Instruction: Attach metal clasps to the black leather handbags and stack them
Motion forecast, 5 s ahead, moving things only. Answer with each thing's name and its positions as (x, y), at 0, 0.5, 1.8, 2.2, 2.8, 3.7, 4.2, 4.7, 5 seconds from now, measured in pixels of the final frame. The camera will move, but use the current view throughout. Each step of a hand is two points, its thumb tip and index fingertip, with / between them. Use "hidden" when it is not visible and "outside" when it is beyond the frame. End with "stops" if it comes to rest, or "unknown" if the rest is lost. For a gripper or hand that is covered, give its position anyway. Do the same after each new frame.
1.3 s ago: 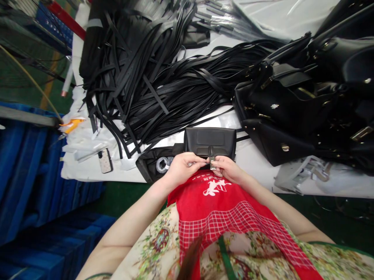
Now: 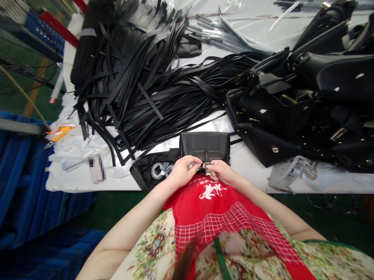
black leather handbag with gold clasp: (205, 148) (204, 148) (205, 149) (202, 152) (200, 149) (203, 130) (199, 134) (211, 133) (196, 139)
left hand: (198, 165)/(201, 165) (203, 162)/(204, 166) (192, 162)/(193, 169) (203, 179)/(205, 180) (182, 164)/(185, 165) (189, 137)/(182, 136) (185, 134)/(180, 140) (193, 147)/(190, 152) (199, 160)/(190, 160)
right hand: (206, 167)/(209, 171) (206, 168)/(212, 173) (206, 167)/(206, 169) (205, 170)/(210, 174) (210, 169)/(217, 171) (214, 103)/(211, 108) (199, 135)/(199, 132) (195, 136)/(193, 142) (194, 147)/(194, 149)

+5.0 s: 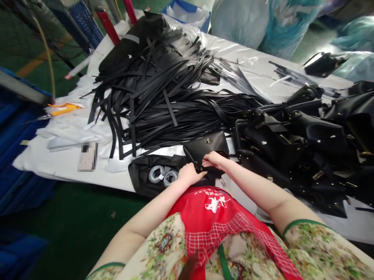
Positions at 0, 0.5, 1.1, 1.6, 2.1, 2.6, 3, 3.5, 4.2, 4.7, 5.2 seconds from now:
black leather handbag with gold clasp: (206, 151) (204, 146) (204, 158) (203, 155) (202, 157) (204, 142) (203, 155) stops
left hand: (205, 171)/(194, 169) (194, 160)/(192, 163) (186, 150)/(183, 156) (185, 148)/(182, 152) (185, 148)/(185, 151) (187, 147)/(187, 150) (186, 148)/(184, 151) stops
right hand: (202, 158)/(202, 160) (200, 157)/(198, 154) (191, 148)/(192, 149) (191, 146)/(192, 148) (187, 144)/(188, 146) (189, 142)/(188, 140) (188, 146)/(185, 143) (189, 147)/(190, 144) (190, 143)/(193, 146) (187, 148)/(187, 147) (187, 147)/(186, 148)

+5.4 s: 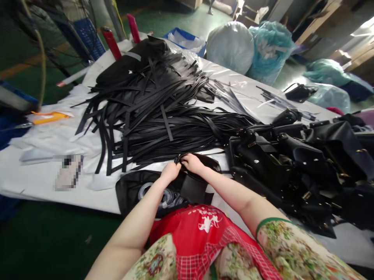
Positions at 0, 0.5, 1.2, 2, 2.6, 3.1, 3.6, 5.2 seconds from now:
black leather handbag with gold clasp: (198, 171) (197, 174) (176, 167) stops
black leather handbag with gold clasp: (262, 162) (262, 162) (257, 151) (236, 221) (232, 222) (231, 218) (209, 197) (217, 193)
wad of protective film scraps: hidden hidden hidden (213, 213) (199, 217) (192, 207) hidden (194, 207)
right hand: (182, 163)/(180, 161) (183, 165)/(183, 167) (257, 158)/(264, 153) (228, 198)/(233, 207) (222, 204)/(234, 215) (224, 203)/(228, 212) (205, 223)/(209, 224) (210, 184)/(212, 203)

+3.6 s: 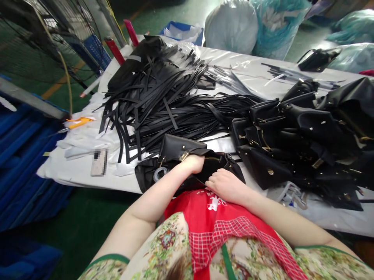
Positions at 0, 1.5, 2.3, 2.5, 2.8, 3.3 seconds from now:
black leather handbag with gold clasp: (212, 170) (218, 164) (218, 164) (216, 164) (221, 163) (215, 165)
wad of protective film scraps: hidden (197, 177) (201, 171) (203, 169) (204, 166) hidden
left hand: (203, 167)/(203, 165) (209, 176)/(204, 180) (203, 171)/(201, 176) (211, 177)/(209, 182) (204, 165)/(201, 170) (184, 161)/(186, 160)
right hand: (208, 188)/(212, 190) (211, 158)/(215, 173) (205, 162)/(207, 179) (204, 164)/(205, 173) (208, 161)/(208, 176) (209, 156)/(206, 168)

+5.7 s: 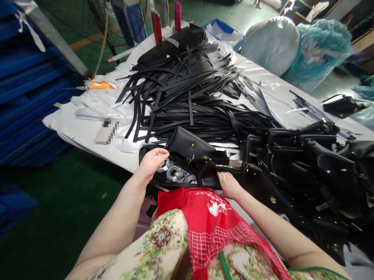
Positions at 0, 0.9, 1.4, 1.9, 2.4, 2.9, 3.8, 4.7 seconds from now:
black leather handbag with gold clasp: (219, 173) (242, 198) (244, 201) (232, 185) (226, 183) (228, 185) (238, 180) (238, 180)
wad of protective film scraps: (158, 156) (196, 169) (198, 174) (217, 181) hidden hidden (217, 174) (211, 176)
left hand: (171, 154)/(168, 154) (207, 173)/(208, 168) (205, 174)/(204, 176) (221, 185)/(215, 185) (245, 208)/(246, 207) (236, 198)/(233, 199) (219, 174)/(219, 172) (212, 176)/(215, 174)
right hand: (220, 192)/(217, 175) (235, 179)/(228, 178) (229, 179)/(224, 179) (221, 164)/(221, 167) (213, 163)/(213, 167) (212, 164)/(212, 166) (220, 178)/(219, 178) (221, 177)/(222, 180)

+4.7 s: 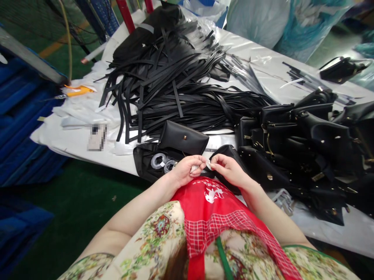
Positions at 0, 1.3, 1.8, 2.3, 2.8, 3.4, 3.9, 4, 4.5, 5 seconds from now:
black leather handbag with gold clasp: (229, 165) (229, 168) (254, 157) (259, 147) (247, 165) (216, 171) (206, 160) stops
wad of protective film scraps: (202, 165) (188, 163) hidden hidden hidden hidden (176, 177) (172, 176) stops
left hand: (202, 165)/(205, 163) (195, 158)/(197, 155) (186, 148)/(183, 165) (200, 147)/(205, 150) (220, 146)/(220, 148) (203, 161)/(201, 173) (188, 178)/(187, 181) (181, 176)/(183, 177) (179, 171)/(182, 175) (181, 174)/(181, 180)
right hand: (211, 165)/(214, 168) (233, 172)/(243, 168) (266, 154)/(264, 155) (270, 142)/(258, 142) (247, 153)/(239, 155) (209, 170)/(200, 151) (192, 176)/(185, 171) (193, 177)/(184, 172) (194, 181)/(186, 178) (195, 180)/(186, 178)

